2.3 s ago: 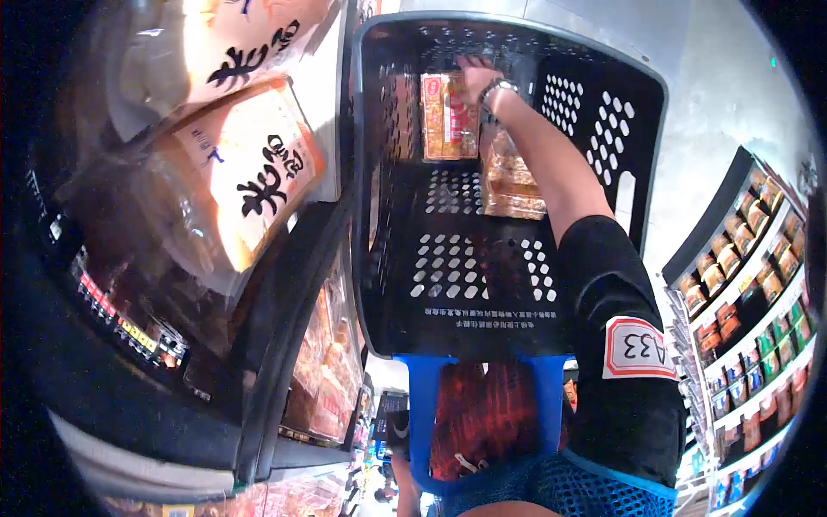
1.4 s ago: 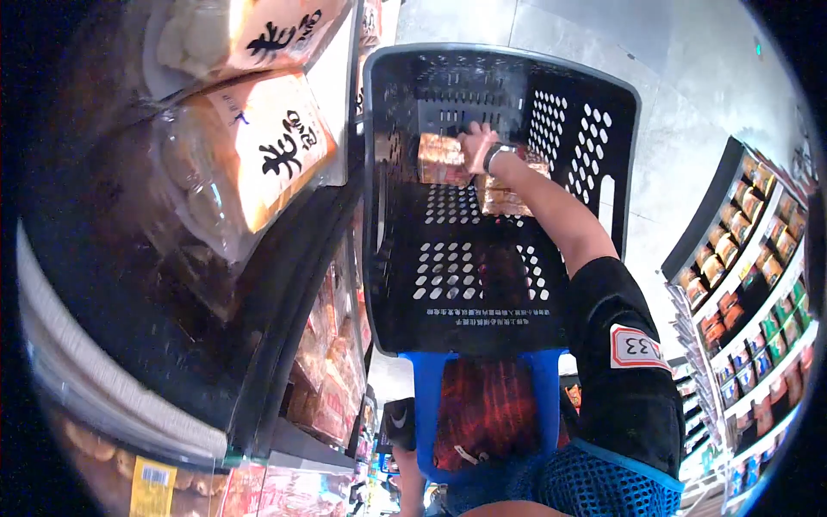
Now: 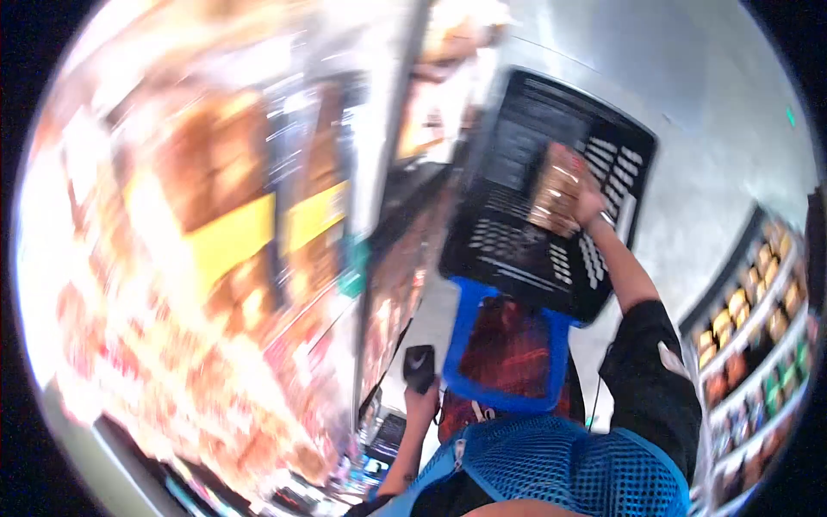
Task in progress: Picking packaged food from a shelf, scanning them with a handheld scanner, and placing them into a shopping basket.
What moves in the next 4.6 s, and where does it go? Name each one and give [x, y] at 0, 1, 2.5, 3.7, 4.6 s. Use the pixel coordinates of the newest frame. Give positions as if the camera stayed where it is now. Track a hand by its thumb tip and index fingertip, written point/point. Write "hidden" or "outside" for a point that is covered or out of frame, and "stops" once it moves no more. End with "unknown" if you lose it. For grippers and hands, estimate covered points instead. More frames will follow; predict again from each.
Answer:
black handheld barcode scanner: [419, 367] [331, 447] [311, 500] [405, 403] [408, 388]
red-labeled cereal cake pack: hidden [217, 460] [331, 471] [593, 155] [557, 173]
left hand: [435, 380]/[434, 380] [355, 468]/[344, 447] [333, 509]/[317, 501] [416, 421]/[408, 412] [424, 411]/[405, 391]
right hand: [565, 195]/[569, 175] [246, 434]/[209, 435] [389, 494]/[367, 447] [568, 151]/[570, 136] [522, 264]/[519, 253]

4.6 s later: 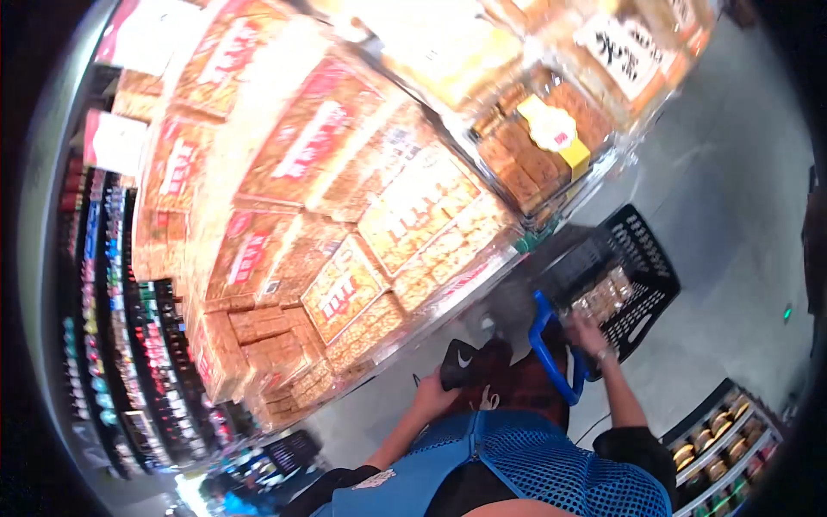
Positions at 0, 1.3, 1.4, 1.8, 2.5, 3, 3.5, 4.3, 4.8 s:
black handheld barcode scanner: [459, 363] [375, 377] [373, 379] [354, 375] [357, 399] [433, 357] [426, 396] [440, 376] [433, 378]
red-labeled cereal cake pack: [304, 123] [302, 113] [305, 121] [319, 143] [549, 344] [641, 300] [629, 280] [614, 266] [615, 261]
left hand: [462, 388]/[451, 367] [389, 403]/[376, 375] [386, 403]/[375, 377] [372, 401]/[361, 378] [381, 430]/[374, 394] [432, 381]/[432, 362] [428, 413]/[420, 401] [448, 392]/[443, 394] [445, 393]/[437, 392]
right hand: [575, 319]/[571, 315] [330, 133]/[276, 85] [339, 131]/[279, 89] [386, 166]/[345, 112] [599, 356]/[576, 325] [639, 308]/[658, 283] [613, 268]/[615, 269] [617, 279]/[626, 264] [616, 280]/[624, 265]

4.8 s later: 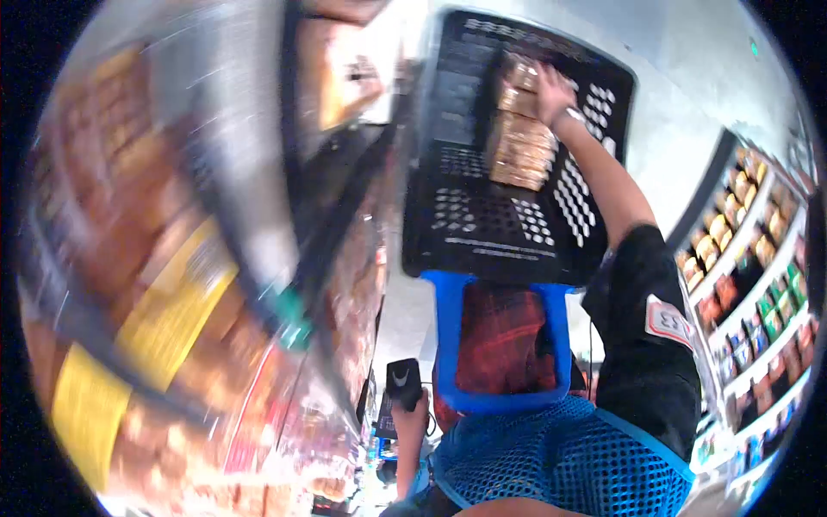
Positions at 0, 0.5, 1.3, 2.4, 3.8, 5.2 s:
black handheld barcode scanner: [403, 383] [409, 379] [367, 454] [400, 500] [421, 389] [316, 503]
red-labeled cereal cake pack: [526, 74] [553, 84] stops
red-labeled cereal cake pack: [178, 476] [178, 476] [180, 481] [635, 307] [477, 175] [477, 175]
left hand: [424, 392]/[418, 390] [429, 401]/[409, 381] [393, 462]/[365, 448] [415, 509]/[397, 497] [434, 412]/[414, 393] [348, 510]/[327, 502]
right hand: [544, 97]/[542, 71] [504, 359]/[487, 342] [176, 475]/[160, 496] [698, 346]/[666, 295] [509, 189]/[507, 173] unknown

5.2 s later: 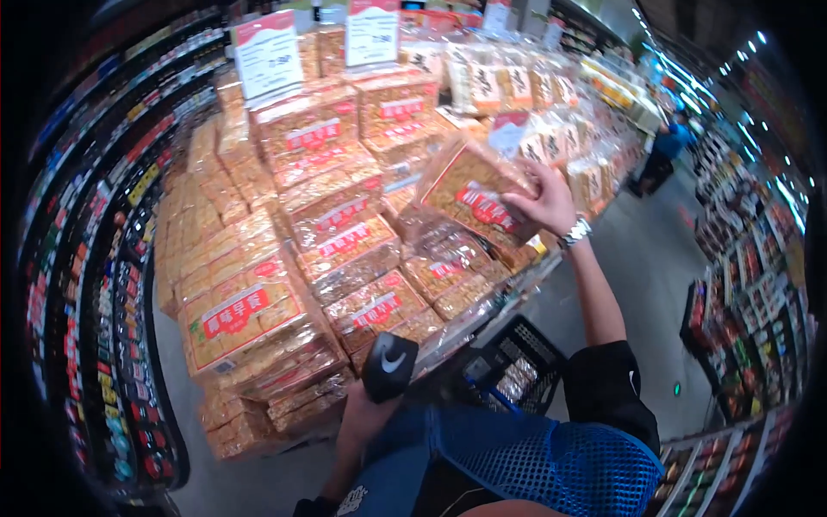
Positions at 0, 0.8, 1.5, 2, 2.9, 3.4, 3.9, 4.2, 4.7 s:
black handheld barcode scanner: [389, 364] [468, 350] [432, 424] [425, 427] [432, 381] [398, 400] [437, 384] [489, 380] [452, 389]
red-labeled cereal cake pack: [473, 195] [548, 373] [493, 362] [478, 375] hidden hidden hidden [481, 373] [481, 373]
red-labeled cereal cake pack: [332, 200] [332, 200] [332, 200] [332, 200] [332, 200] [338, 212] [533, 262] [540, 327] [534, 349]
left hand: [406, 394]/[396, 374] [474, 375]/[474, 356] [437, 432]/[428, 426] [435, 437]/[427, 434] [432, 406]/[417, 379] [405, 426]/[390, 400] [436, 414]/[438, 391] [486, 409]/[495, 369] [455, 404]/[449, 388]
right hand: [511, 197]/[518, 166] [575, 378]/[558, 376] [487, 373]/[487, 368] [476, 391]/[481, 379] [438, 244]/[433, 211] [378, 213]/[365, 178] [550, 284]/[530, 282] [572, 341]/[554, 337] [535, 357]/[543, 343]

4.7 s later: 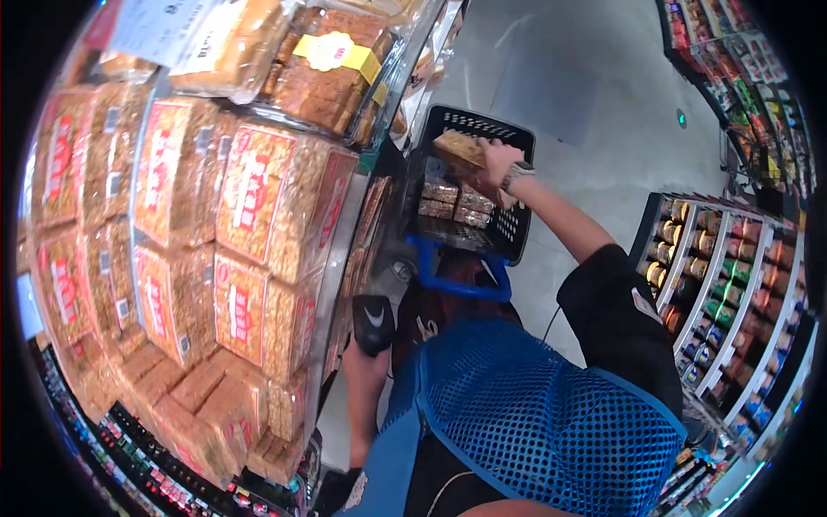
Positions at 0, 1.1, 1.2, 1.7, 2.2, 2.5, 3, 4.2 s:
black handheld barcode scanner: [373, 322] [395, 340] [394, 331] [386, 310] [322, 377] [314, 382] [308, 381] [333, 349]
red-labeled cereal cake pack: [474, 162] [436, 172] [442, 164] stops
red-labeled cereal cake pack: [172, 300] [172, 300] [172, 300] [172, 300] [176, 276] [180, 257] [175, 278] [486, 185]
left hand: [387, 340]/[370, 323] [407, 351]/[400, 349] [410, 342]/[403, 339] [396, 341]/[371, 320] [345, 394]/[321, 376] [339, 399]/[315, 382] [332, 397]/[309, 381] [355, 368]/[348, 353]
right hand: [480, 174]/[485, 146] [426, 192]/[423, 170] [451, 188]/[450, 167] [424, 229]/[418, 224] [171, 234]/[192, 205] [171, 229]/[195, 191] [161, 235]/[183, 229] [522, 202]/[543, 176]

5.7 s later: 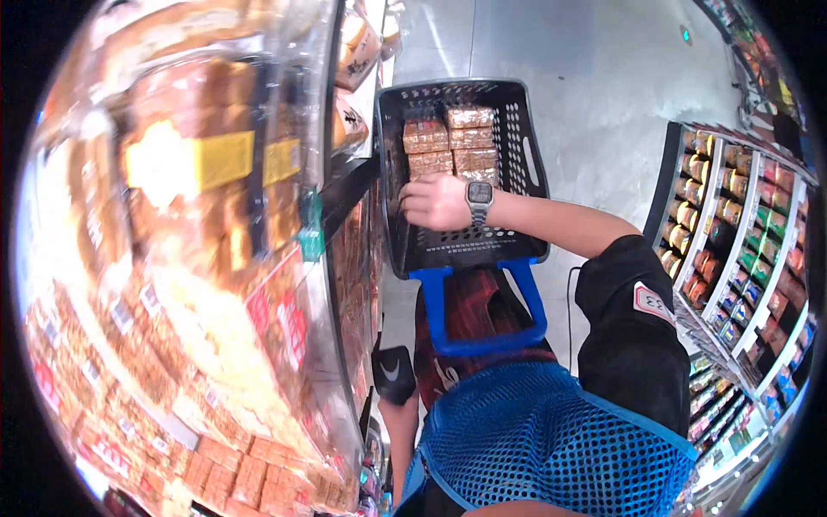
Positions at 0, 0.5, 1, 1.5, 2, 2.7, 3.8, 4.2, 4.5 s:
black handheld barcode scanner: [393, 372] [364, 403] [344, 433] [342, 448] [333, 501] [359, 427] [401, 362] [388, 356] [361, 416]
red-labeled cereal cake pack: [121, 334] [121, 334] [121, 334] [123, 317] outside [446, 264] hidden hidden hidden
left hand: [415, 384]/[399, 375] [385, 416]/[365, 403] [370, 438]/[352, 428] [360, 450]/[355, 442] [360, 505]/[332, 496] [384, 439]/[371, 425] [422, 371]/[411, 366] [411, 375]/[392, 356] [388, 434]/[359, 412]
right hand: [422, 219]/[421, 214] [409, 314]/[391, 299] [127, 366]/[138, 324] [134, 336]/[154, 307] [353, 515]/outside [481, 242]/[464, 210] [450, 183]/[442, 163] [475, 220]/[473, 202] [412, 296]/[397, 273]

